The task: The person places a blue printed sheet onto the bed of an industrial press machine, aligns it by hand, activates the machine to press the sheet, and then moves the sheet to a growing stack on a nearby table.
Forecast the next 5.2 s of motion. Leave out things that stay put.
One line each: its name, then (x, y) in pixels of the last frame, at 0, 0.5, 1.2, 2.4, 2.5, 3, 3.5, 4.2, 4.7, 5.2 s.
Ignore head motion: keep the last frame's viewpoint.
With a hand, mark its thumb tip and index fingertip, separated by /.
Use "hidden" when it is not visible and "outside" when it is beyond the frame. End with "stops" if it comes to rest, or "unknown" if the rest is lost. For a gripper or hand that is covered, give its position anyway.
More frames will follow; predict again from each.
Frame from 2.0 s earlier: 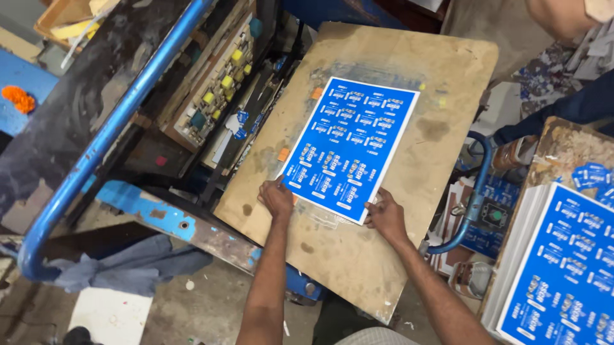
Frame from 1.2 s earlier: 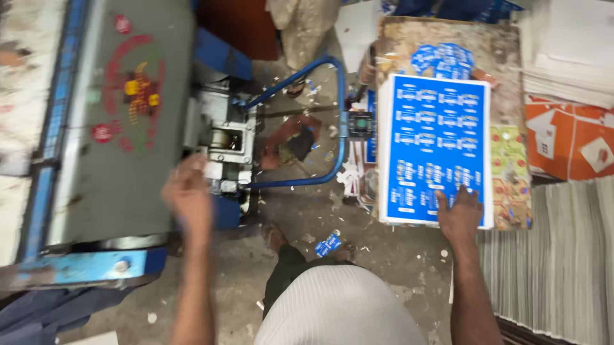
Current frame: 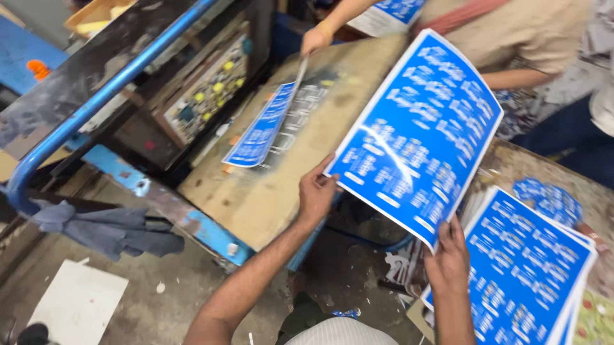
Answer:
blue printed sheet: (420, 139) (321, 137) hidden (270, 119) (270, 119) hidden hidden hidden hidden hidden
blue printed sheet: (523, 273) (523, 273) (494, 272) (424, 148) (393, 135) (316, 144) hidden hidden hidden (338, 44)
blue printed sheet: hidden hidden hidden (504, 264) (504, 264) (504, 264) (504, 264) (492, 262) (477, 190) (332, 141)
left hand: (337, 178)/(335, 158) (266, 169)/(267, 162) (296, 169)/(296, 168) (359, 182)/(356, 159) (320, 173)/(318, 156) (254, 169)/(255, 164) (197, 119)/(201, 114) (433, 281)/(435, 259) (440, 214)/(443, 187) (273, 171)/(275, 161)
right hand: (438, 227)/(442, 212) (326, 184)/(340, 174) (470, 299)/(499, 304) (454, 243)/(456, 225) (416, 210)/(422, 196) (317, 181)/(326, 171) (373, 224)/(382, 210) (481, 322)/(498, 324) (485, 292)/(486, 274) (338, 180)/(352, 169)

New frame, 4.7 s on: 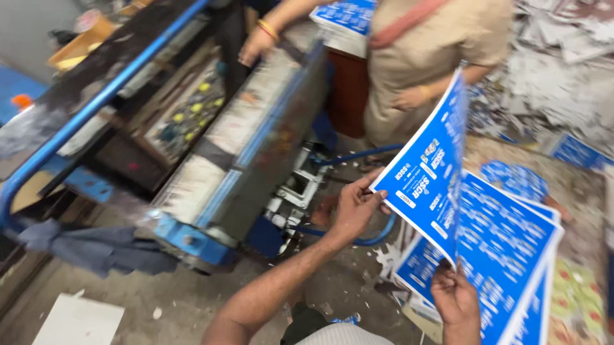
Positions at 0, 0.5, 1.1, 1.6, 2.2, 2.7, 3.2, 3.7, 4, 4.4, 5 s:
blue printed sheet: (430, 171) (297, 147) (244, 134) (244, 134) (244, 134) (244, 134) hidden hidden hidden hidden hidden
blue printed sheet: (489, 254) (489, 254) (489, 254) (465, 239) (466, 238) (360, 127) (286, 147) hidden hidden hidden (217, 126)
blue printed sheet: hidden hidden hidden hidden hidden (474, 239) (474, 239) (474, 239) (463, 237) (473, 235) (393, 136)
left hand: (383, 193)/(383, 169) (244, 183)/(245, 173) (173, 160)/(175, 154) (361, 240)/(360, 228) (406, 234)/(406, 219) (288, 170)/(288, 158) (236, 183)/(236, 178) (184, 154)/(187, 146) (337, 220)/(339, 219) (410, 259)/(410, 238) (326, 175)/(323, 152)
right hand: (452, 268)/(451, 250) (302, 182)/(315, 169) (294, 185)/(299, 171) (444, 304)/(470, 305) (478, 311)/(489, 306) (380, 203)/(386, 189) (290, 183)/(301, 172) (356, 210)/(369, 197) (446, 297)/(471, 297) (463, 300)/(478, 301) (423, 231)/(424, 213)

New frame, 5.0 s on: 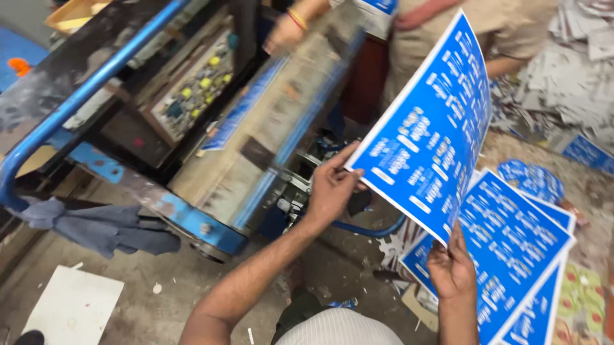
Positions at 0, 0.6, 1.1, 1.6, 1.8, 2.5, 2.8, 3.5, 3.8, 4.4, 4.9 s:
blue printed sheet: (430, 134) (306, 131) (245, 106) (245, 106) (245, 106) (245, 106) (245, 106) hidden hidden hidden hidden
blue printed sheet: (499, 254) (499, 254) (499, 254) (478, 247) (480, 247) (495, 198) (338, 119) (267, 98) hidden hidden hidden
blue printed sheet: hidden hidden hidden hidden hidden (481, 254) (481, 254) (481, 254) (481, 254) (468, 250) (437, 162)
left hand: (358, 172)/(357, 147) (249, 163)/(249, 156) (199, 132)/(203, 123) (401, 255)/(395, 243) (411, 263)/(408, 240) (412, 213)/(420, 187) (275, 164)/(273, 149) (194, 145)/(196, 141) (244, 146)/(247, 144) (393, 255)/(392, 240) (368, 200)/(369, 171)
right hand: (450, 239)/(452, 220) (311, 177)/(326, 165) (350, 201)/(356, 186) (457, 312)/(481, 313) (458, 308)/(476, 310) (472, 292)/(478, 279) (350, 177)/(363, 167) (322, 184)/(332, 165) (430, 245)/(449, 233) (445, 314)/(463, 313) (445, 264)/(445, 248)

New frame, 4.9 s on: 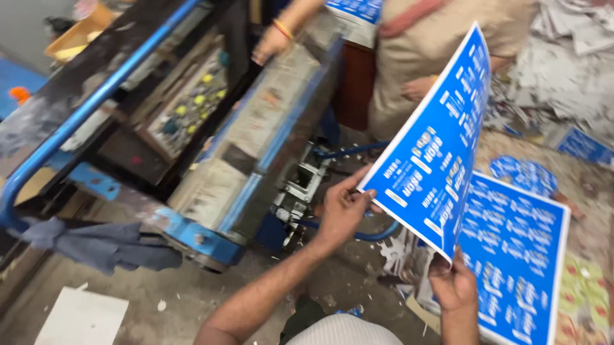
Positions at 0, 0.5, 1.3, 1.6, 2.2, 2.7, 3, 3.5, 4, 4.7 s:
blue printed sheet: (436, 153) (303, 134) hidden hidden hidden (254, 129) hidden hidden hidden hidden
blue printed sheet: (508, 259) (508, 259) (508, 259) (486, 251) (471, 233) (370, 124) (308, 143) (258, 124) hidden hidden
blue printed sheet: hidden hidden hidden hidden (509, 255) (509, 255) (509, 255) (509, 255) (488, 244) (486, 235)
left hand: (372, 194)/(371, 165) (254, 174)/(255, 165) (206, 149)/(208, 144) (396, 257)/(389, 243) (426, 237)/(426, 220) (301, 174)/(296, 157) (259, 183)/(257, 173) (198, 169)/(198, 165) (368, 229)/(369, 221) (436, 235)/(436, 218)
right hand: (452, 254)/(451, 239) (318, 174)/(330, 164) (418, 253)/(440, 239) (472, 310)/(499, 313) (488, 305)/(500, 300) (392, 197)/(397, 183) (318, 183)/(330, 171) (316, 187)/(319, 172) (478, 306)/(498, 311) (492, 309)/(498, 299)

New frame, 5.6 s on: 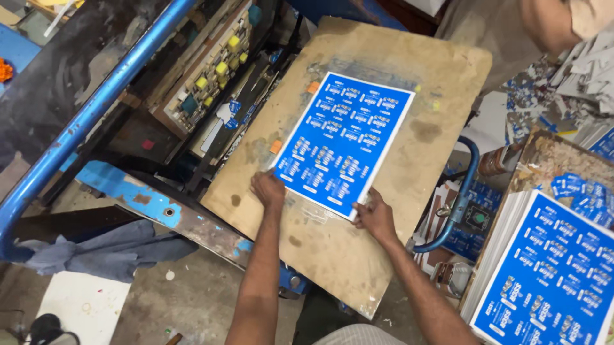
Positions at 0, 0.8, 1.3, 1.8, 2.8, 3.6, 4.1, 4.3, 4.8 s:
blue printed sheet: (343, 145) hidden hidden (326, 165) hidden hidden hidden hidden hidden
blue printed sheet: (549, 278) (531, 291) (533, 292) (536, 201) (324, 116) stops
left hand: (273, 177)/(274, 170) (410, 260)/(409, 255) (502, 331)/(494, 311) (486, 267)/(488, 226) (216, 155)/(219, 148) outside/(468, 318) (330, 235)/(323, 215) (278, 201)/(268, 184) (270, 191)/(258, 176)
right hand: (355, 204)/(368, 187) outside outside (540, 319)/(537, 293) (395, 225)/(402, 204) outside outside outside outside

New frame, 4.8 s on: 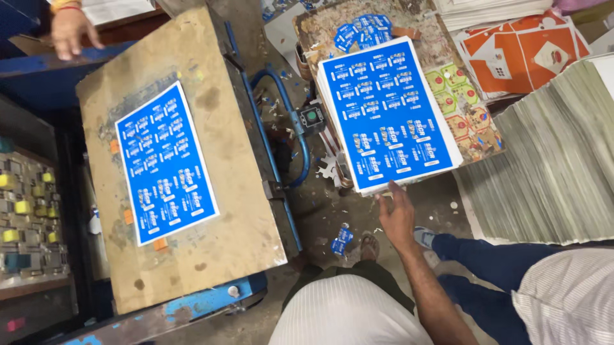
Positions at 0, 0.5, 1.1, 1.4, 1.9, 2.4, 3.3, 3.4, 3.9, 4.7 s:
left hand: (99, 261)/(80, 262) (232, 286)/(210, 283) (300, 302)/(297, 302) (299, 303)/(298, 303) (303, 300)/(301, 298) (301, 301)/(300, 300) (300, 298)/(300, 297) (301, 295)/(301, 295) (319, 269)/(313, 263) (307, 288)/(301, 284)
right hand: (379, 196)/(390, 183) (372, 244)/(375, 239) (384, 249)/(385, 251) (381, 250)/(381, 250) (379, 249)/(381, 250) (378, 250)/(381, 250) (379, 249)/(381, 249) (379, 248)/(381, 248) (388, 228)/(390, 225) (383, 251)/(384, 251)

